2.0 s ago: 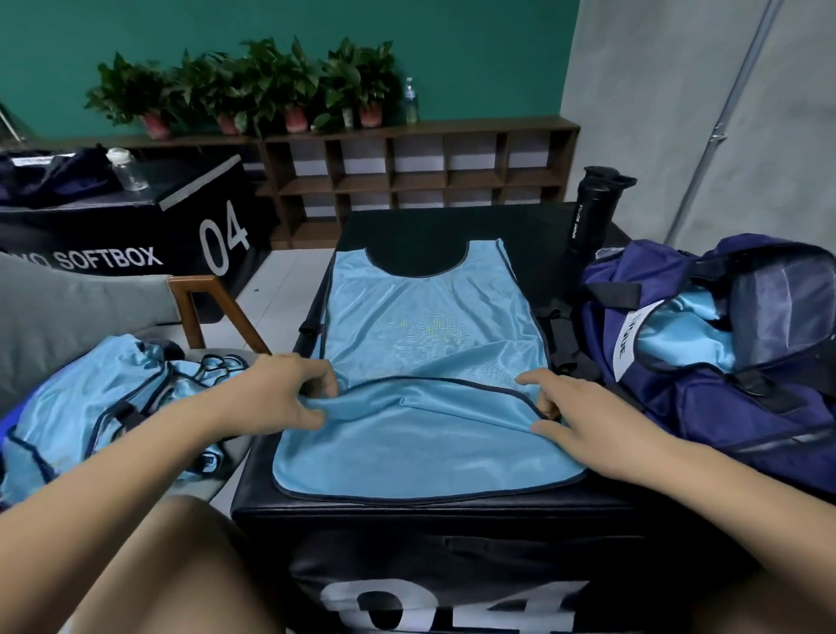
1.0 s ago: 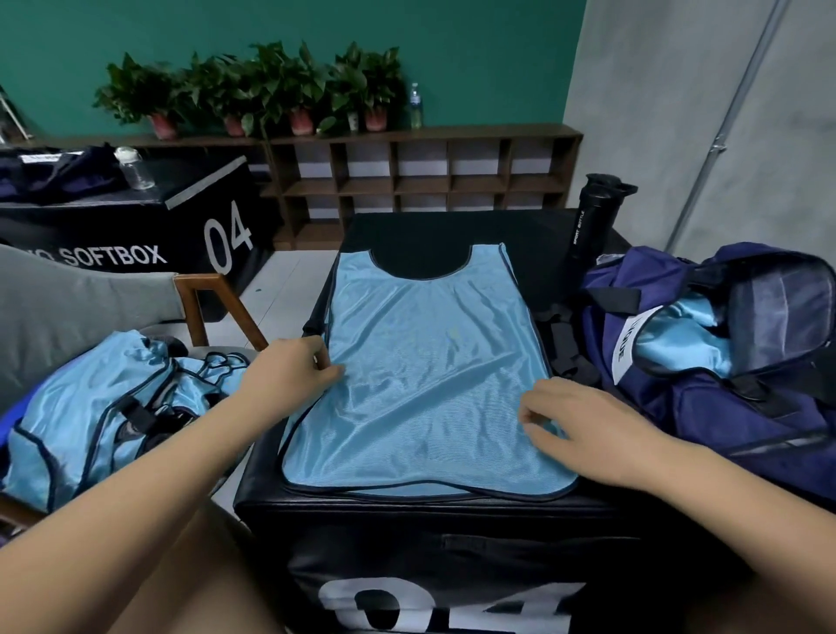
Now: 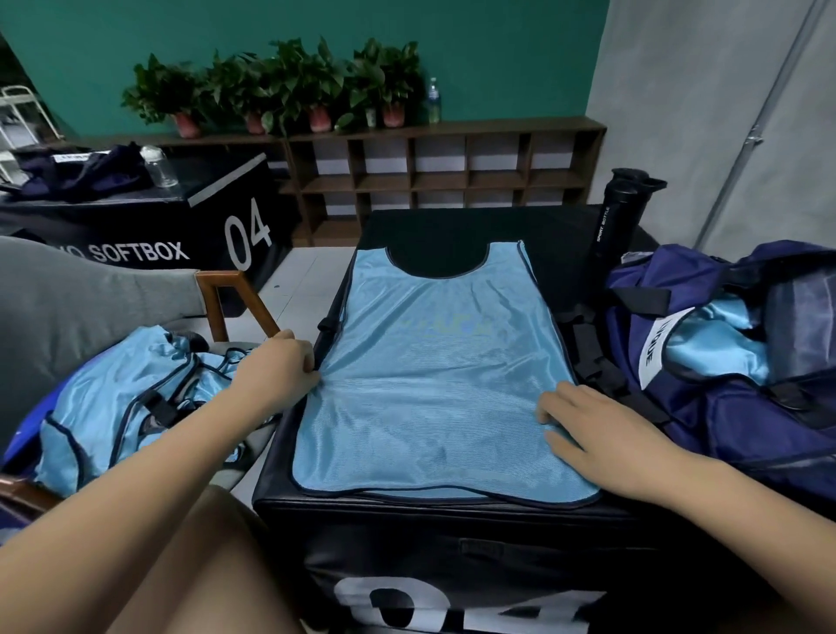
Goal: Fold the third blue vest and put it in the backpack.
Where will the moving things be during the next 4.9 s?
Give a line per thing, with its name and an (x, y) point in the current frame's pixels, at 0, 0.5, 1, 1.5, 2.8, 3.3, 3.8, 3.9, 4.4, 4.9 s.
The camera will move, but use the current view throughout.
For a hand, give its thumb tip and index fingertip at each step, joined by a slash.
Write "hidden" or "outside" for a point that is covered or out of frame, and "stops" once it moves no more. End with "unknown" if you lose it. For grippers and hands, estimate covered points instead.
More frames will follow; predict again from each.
light blue sports vest: (441, 376) (441, 377) (446, 383) (446, 368) (445, 329) (443, 313) (439, 321) (438, 329) (442, 376) (439, 385)
left hand: (314, 374)/(305, 373) (391, 368)/(384, 343) (402, 356)/(387, 337) (383, 294)/(375, 287) (375, 258)/(371, 250) (372, 213)/(371, 212) (362, 210)/(356, 214) (356, 217)/(350, 221) (328, 322)/(320, 323) (331, 428)/(327, 427)
right hand: (547, 435)/(548, 426) (486, 392)/(485, 354) (502, 354)/(536, 343) (521, 275)/(531, 283) (515, 252)/(520, 243) (519, 219)/(518, 214) (513, 234)/(510, 227) (516, 247)/(513, 239) (541, 353)/(534, 339) (572, 441)/(556, 426)

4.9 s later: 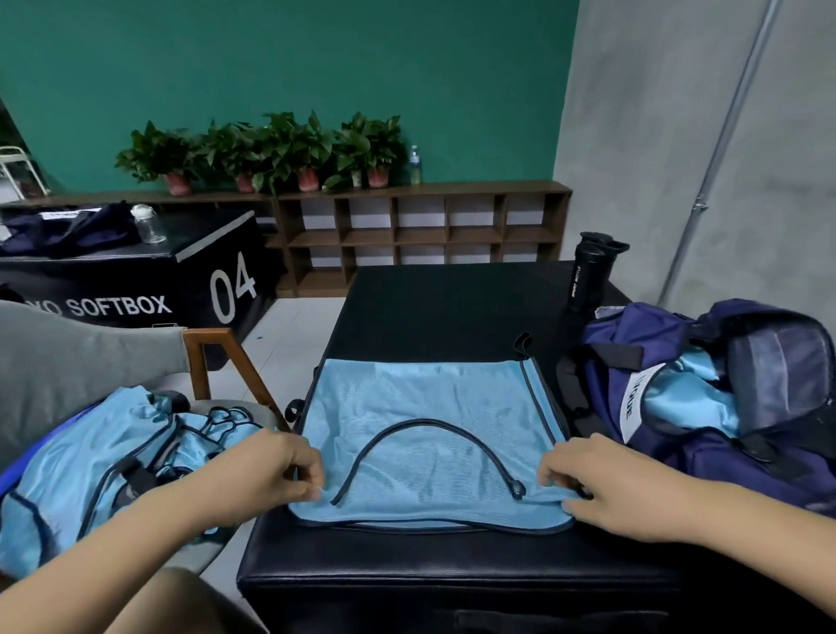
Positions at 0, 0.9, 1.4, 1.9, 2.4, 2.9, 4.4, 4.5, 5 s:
light blue sports vest: (431, 444) (431, 445) (426, 439) (437, 428) (450, 413) (462, 405) (456, 406) (455, 414) (453, 465)
left hand: (322, 494)/(318, 493) (314, 434)/(294, 441) (335, 383)/(320, 391) (400, 342)/(395, 342) (428, 333)/(429, 321) (417, 437)/(422, 428) (381, 491)/(378, 488) (378, 496)/(374, 493) (372, 448)/(367, 449)
right hand: (563, 499)/(546, 484) (582, 443)/(556, 450) (526, 479)/(517, 478) (425, 520)/(413, 512) (489, 490)/(497, 477) (545, 505)/(537, 503) (551, 483)/(551, 478) (552, 489)/(548, 478) (535, 430)/(524, 411)

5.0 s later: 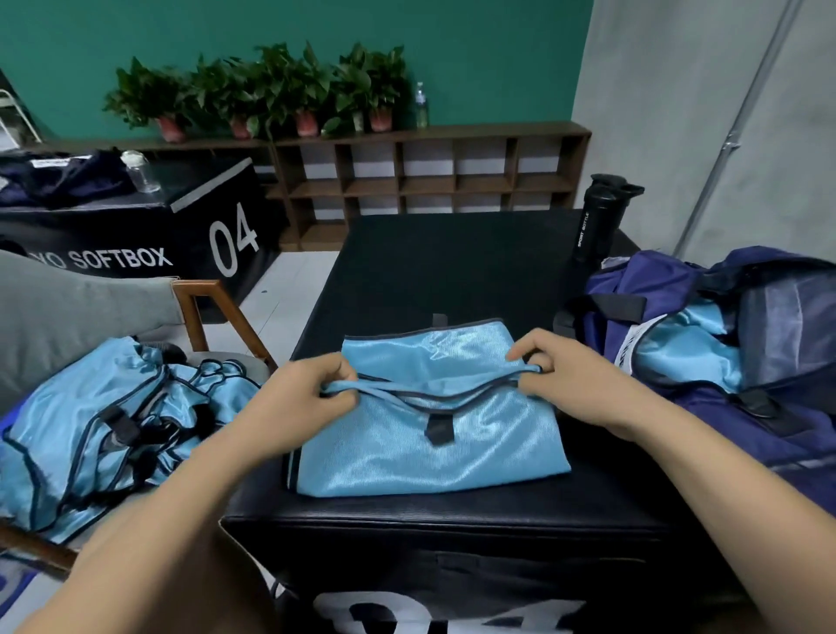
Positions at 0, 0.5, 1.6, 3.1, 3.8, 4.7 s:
light blue sports vest: (434, 416) (430, 386) (428, 392) (423, 383) (399, 396) (430, 403)
left hand: (352, 397)/(345, 398) (362, 334)/(360, 339) (404, 374)/(417, 334) (347, 347)/(335, 335) (334, 321)/(330, 318) (454, 340)/(445, 302)
right hand: (521, 382)/(510, 363) (503, 319)/(514, 294) (465, 356)/(473, 321) (338, 440)/(343, 414) (306, 399)/(324, 408) (472, 417)/(503, 436)

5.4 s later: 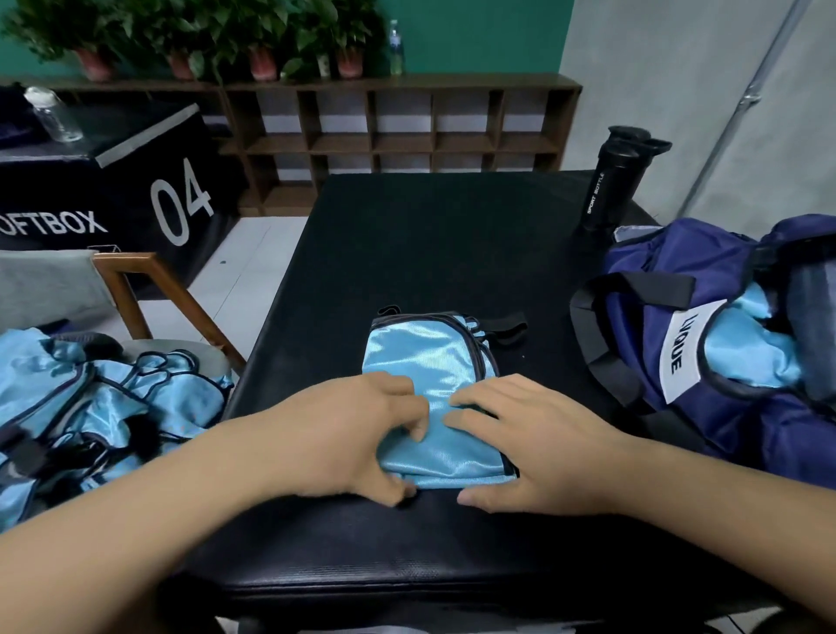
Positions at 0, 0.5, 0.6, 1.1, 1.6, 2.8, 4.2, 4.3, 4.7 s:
light blue sports vest: (434, 399) (436, 383) (437, 382) (459, 392) (448, 399) (806, 353) outside outside outside
navy duffel backpack: (731, 346) (731, 346) (731, 346) (731, 346) (731, 346) (731, 346) (731, 346) (731, 346) (764, 411)
left hand: (415, 497)/(418, 441) (413, 439)/(410, 437) (414, 428)/(407, 428) (427, 381)/(409, 369) (405, 384)/(377, 366) (645, 272)/(629, 260) (829, 369)/(800, 389) (818, 356)/(802, 372) (812, 408)/(784, 361)
right hand: (459, 489)/(453, 425) (466, 463)/(465, 427) (480, 434)/(474, 420) (496, 359)/(494, 359) (484, 359)/(478, 337) (754, 312)/(705, 291) (753, 377)/(746, 372) (762, 347)/(742, 352) outside

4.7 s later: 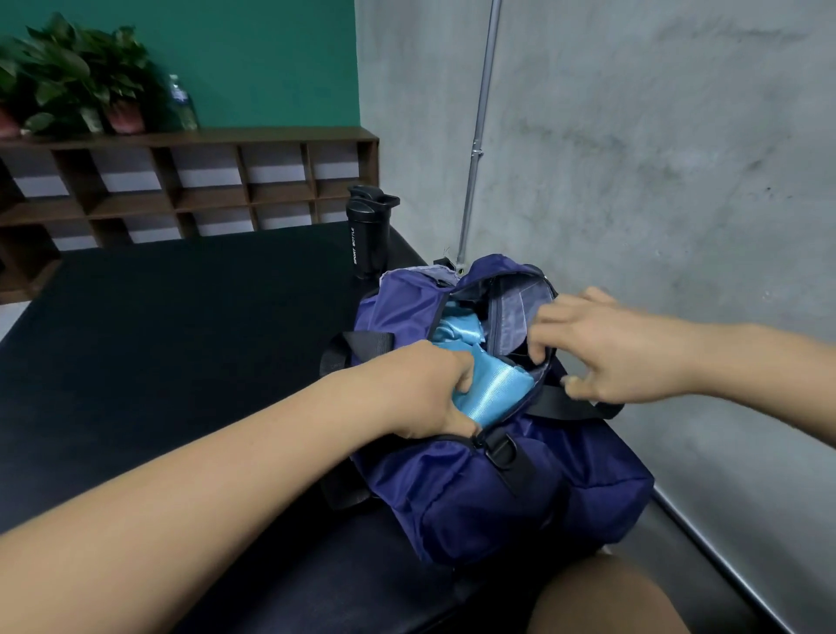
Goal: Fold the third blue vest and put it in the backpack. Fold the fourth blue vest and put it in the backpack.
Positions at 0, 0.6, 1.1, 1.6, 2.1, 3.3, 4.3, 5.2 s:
light blue sports vest: (494, 386) (495, 389) (497, 390) (485, 403) (495, 401) (442, 385) stops
navy duffel backpack: (496, 425) (507, 422) (510, 419) (504, 414) (510, 411) (277, 427) stops
left hand: (477, 436)/(461, 394) (471, 427)/(475, 388) (474, 417)/(493, 366) (509, 399)/(488, 412) (500, 435)/(472, 429) outside outside unknown
right hand: (565, 390)/(543, 368) (585, 336)/(578, 341) (598, 354)/(590, 361) (589, 393)/(603, 389) (596, 361)/(609, 361) (131, 491)/(128, 487) outside outside

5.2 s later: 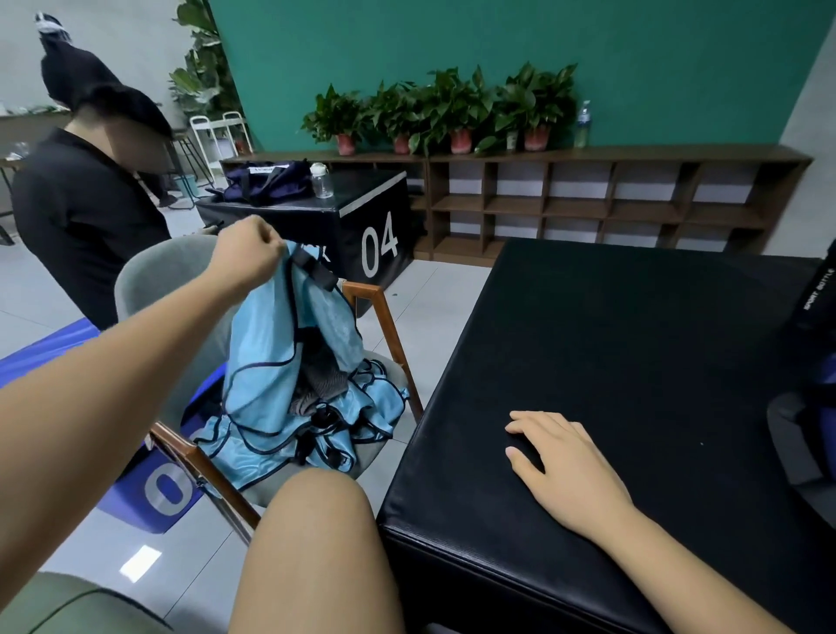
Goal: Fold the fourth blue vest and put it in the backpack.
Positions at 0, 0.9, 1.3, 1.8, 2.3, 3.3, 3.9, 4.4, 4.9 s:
light blue sports vest: (281, 346) (522, 383) (503, 426) stops
gray striped towel: (317, 376) (317, 376) (317, 376) (316, 361) (306, 338) outside outside outside outside
left hand: (274, 244)/(276, 252) (575, 221)/(579, 222) (443, 318)/(435, 322) (335, 384)/(304, 349) (291, 341)/(284, 325) (644, 111)/(643, 85) (797, 143)/(774, 125) (784, 164)/(753, 147) (720, 299)/(679, 265)
right hand: (513, 445)/(508, 426) (576, 365)/(616, 299) (530, 421)/(541, 378) (521, 435)/(533, 398) (521, 436)/(529, 407) (586, 448)/(589, 427) (622, 425)/(626, 404) (642, 414)/(649, 403) (637, 417)/(647, 403)

